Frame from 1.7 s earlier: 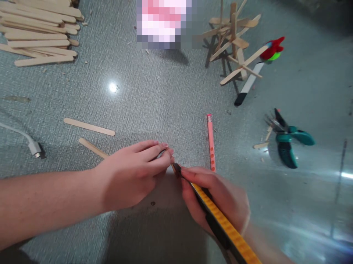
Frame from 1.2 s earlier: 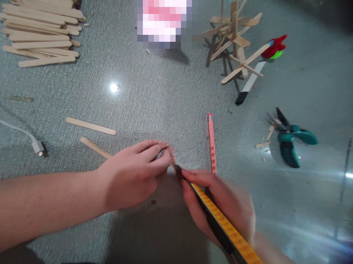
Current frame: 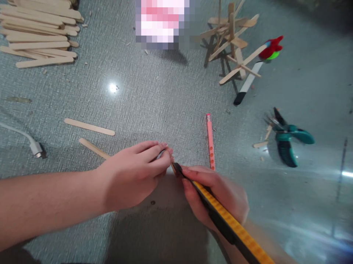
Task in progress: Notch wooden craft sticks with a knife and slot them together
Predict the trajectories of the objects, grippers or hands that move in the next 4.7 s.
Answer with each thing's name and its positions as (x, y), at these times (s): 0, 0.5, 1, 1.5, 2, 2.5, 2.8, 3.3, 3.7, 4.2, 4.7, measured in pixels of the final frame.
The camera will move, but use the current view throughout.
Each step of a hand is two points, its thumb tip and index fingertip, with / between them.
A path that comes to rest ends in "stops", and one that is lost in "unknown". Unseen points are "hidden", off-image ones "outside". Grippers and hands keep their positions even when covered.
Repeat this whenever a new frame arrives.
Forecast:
yellow and black utility knife: (223, 218) (212, 218) (224, 220) (249, 220) (252, 219) (234, 218) (220, 211) (211, 210) (206, 212) (227, 211) (251, 225)
notched wooden craft stick: (173, 167) (173, 167) (174, 167) (174, 164) (175, 161) (174, 161) (172, 161) (172, 161) (175, 162) (168, 168) (166, 173)
left hand: (159, 176)/(162, 167) (157, 180)/(159, 169) (158, 176)/(164, 166) (167, 183)/(174, 175) (160, 185)/(156, 183) (161, 187)/(153, 188) (161, 192)/(161, 183) (163, 195)/(165, 181) (166, 191)/(166, 182) (164, 190)/(157, 190) (159, 181)/(176, 164)
right hand: (187, 180)/(181, 175) (184, 184)/(176, 178) (191, 184)/(182, 182) (198, 180)/(198, 174) (197, 177)/(197, 171) (191, 181)/(189, 173) (187, 180)/(181, 174) (183, 180)/(177, 176) (183, 183)/(175, 180) (190, 182)/(189, 174) (198, 190)/(197, 189)

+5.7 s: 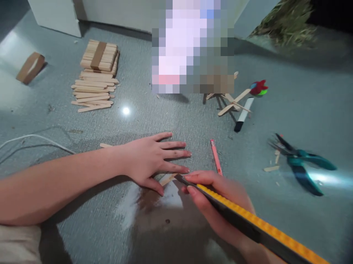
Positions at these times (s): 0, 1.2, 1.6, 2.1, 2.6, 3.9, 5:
yellow and black utility knife: (248, 221) (202, 208) (202, 210) (202, 209) (196, 209) stops
left hand: (165, 194)/(188, 171) (164, 191)/(189, 170) (165, 190)/(189, 170) (165, 190)/(189, 170) (164, 187)/(188, 170) (165, 191)/(189, 171) (165, 193)/(189, 171)
right hand: (190, 186)/(188, 186) (184, 190)/(178, 189) (185, 192)/(179, 193) (184, 189)/(179, 189) (182, 191)/(175, 193) (184, 191)/(178, 191) (182, 190)/(178, 191)

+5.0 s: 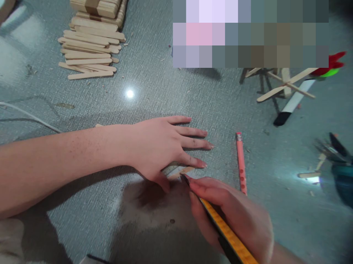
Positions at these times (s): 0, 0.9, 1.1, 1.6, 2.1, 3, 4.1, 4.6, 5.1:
yellow and black utility knife: (218, 223) (237, 224) (235, 223) (228, 225) (235, 224) (232, 221) (236, 224) (233, 228) (288, 235)
left hand: (171, 190)/(203, 167) (170, 191)/(205, 167) (170, 189)/(205, 166) (171, 190)/(205, 167) (170, 189)/(205, 168) (171, 191)/(205, 166) (169, 188)/(204, 168) (170, 190)/(205, 166) (188, 185)/(197, 161)
right hand: (195, 191)/(192, 194) (203, 190)/(200, 190) (201, 186)/(199, 185) (199, 191)/(197, 194) (203, 187)/(199, 189) (202, 186)/(199, 188) (203, 191)/(199, 189) (201, 192)/(198, 193) (228, 195)/(231, 188)

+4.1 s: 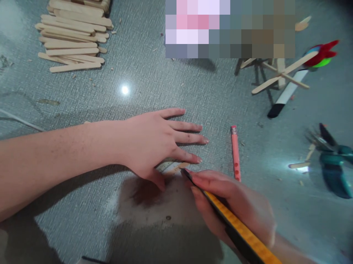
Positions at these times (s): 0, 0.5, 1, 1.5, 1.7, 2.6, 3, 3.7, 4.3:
yellow and black utility knife: (229, 219) (226, 223) (280, 227) (293, 233) (302, 236) (343, 208) (316, 254) (259, 228) (232, 228)
notched wooden craft stick: (174, 171) (174, 170) (175, 172) (189, 177) (189, 181) (197, 165) (177, 178) stops
pink pencil: (236, 155) (236, 155) (236, 155) (236, 155) (236, 155) (260, 143) (255, 149) stops
small clear triangular ruler: hidden hidden hidden (161, 175) (161, 181) (153, 197) stops
left hand: (164, 185)/(198, 163) (165, 187)/(199, 161) (182, 181)/(191, 157) (174, 153)/(185, 157) (184, 169)/(181, 168) (180, 172)/(199, 169) (168, 185)/(198, 169) stops
right hand: (197, 186)/(193, 186) (195, 187)/(192, 189) (222, 190)/(224, 183) (222, 190)/(231, 182) (229, 192)/(237, 184) (258, 160)/(251, 159) (231, 201)/(231, 204) (205, 187)/(202, 191) (203, 195)/(197, 198)

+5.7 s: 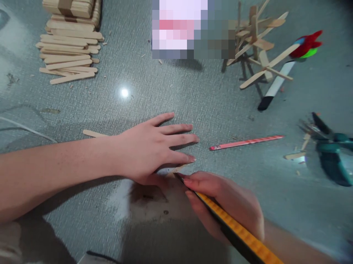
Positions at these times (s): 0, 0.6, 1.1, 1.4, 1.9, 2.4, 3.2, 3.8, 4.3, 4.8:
yellow and black utility knife: (227, 221) (216, 224) (226, 221) (223, 221) (213, 223) (223, 222) (227, 220) (224, 221) (270, 219) (271, 218)
left hand: (166, 184)/(192, 162) (167, 181)/(191, 162) (165, 182)/(192, 162) (166, 181)/(193, 163) (167, 181)/(191, 162) (167, 182)/(191, 162) (166, 181)/(193, 162) (166, 183)/(191, 162) (168, 185)/(187, 159) (173, 153)/(175, 155)
right hand: (192, 189)/(185, 189) (188, 192)/(184, 197) (194, 188)/(188, 192) (191, 188)/(186, 192) (186, 191)/(183, 201) (194, 191)/(190, 197) (192, 186)/(184, 189) (193, 189)/(188, 196) (210, 183)/(208, 180) (208, 177)/(204, 171)

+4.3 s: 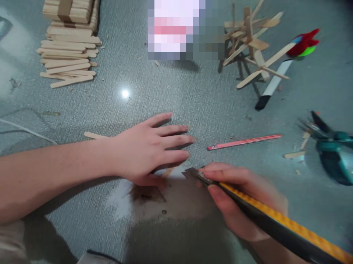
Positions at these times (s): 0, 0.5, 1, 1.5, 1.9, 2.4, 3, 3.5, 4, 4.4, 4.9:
yellow and black utility knife: (264, 218) (264, 217) (248, 216) (243, 214) (220, 218) (229, 217) (228, 212) (221, 213) (216, 217) (212, 216) (209, 216)
notched wooden craft stick: (167, 174) (169, 170) (178, 168) (177, 167) (176, 166) (176, 167) (177, 169) (176, 167) (176, 166) (176, 167) hidden
left hand: (166, 185)/(185, 159) (171, 153)/(173, 155) (173, 156)/(170, 158) (174, 161)/(164, 160) (171, 165)/(157, 165) (168, 161)/(165, 158) (167, 159)/(161, 161) (166, 151)/(163, 157) (163, 150)/(167, 156) (169, 152)/(169, 156) (164, 154)/(167, 160)
right hand: (207, 183)/(205, 179) (204, 177)/(200, 171) (196, 179)/(192, 177) (195, 177)/(190, 176) (190, 181)/(187, 188) (193, 182)/(189, 184) (193, 180)/(186, 178) (190, 180)/(186, 181) (190, 186)/(186, 192) (191, 186)/(182, 185) (190, 192)/(182, 188)

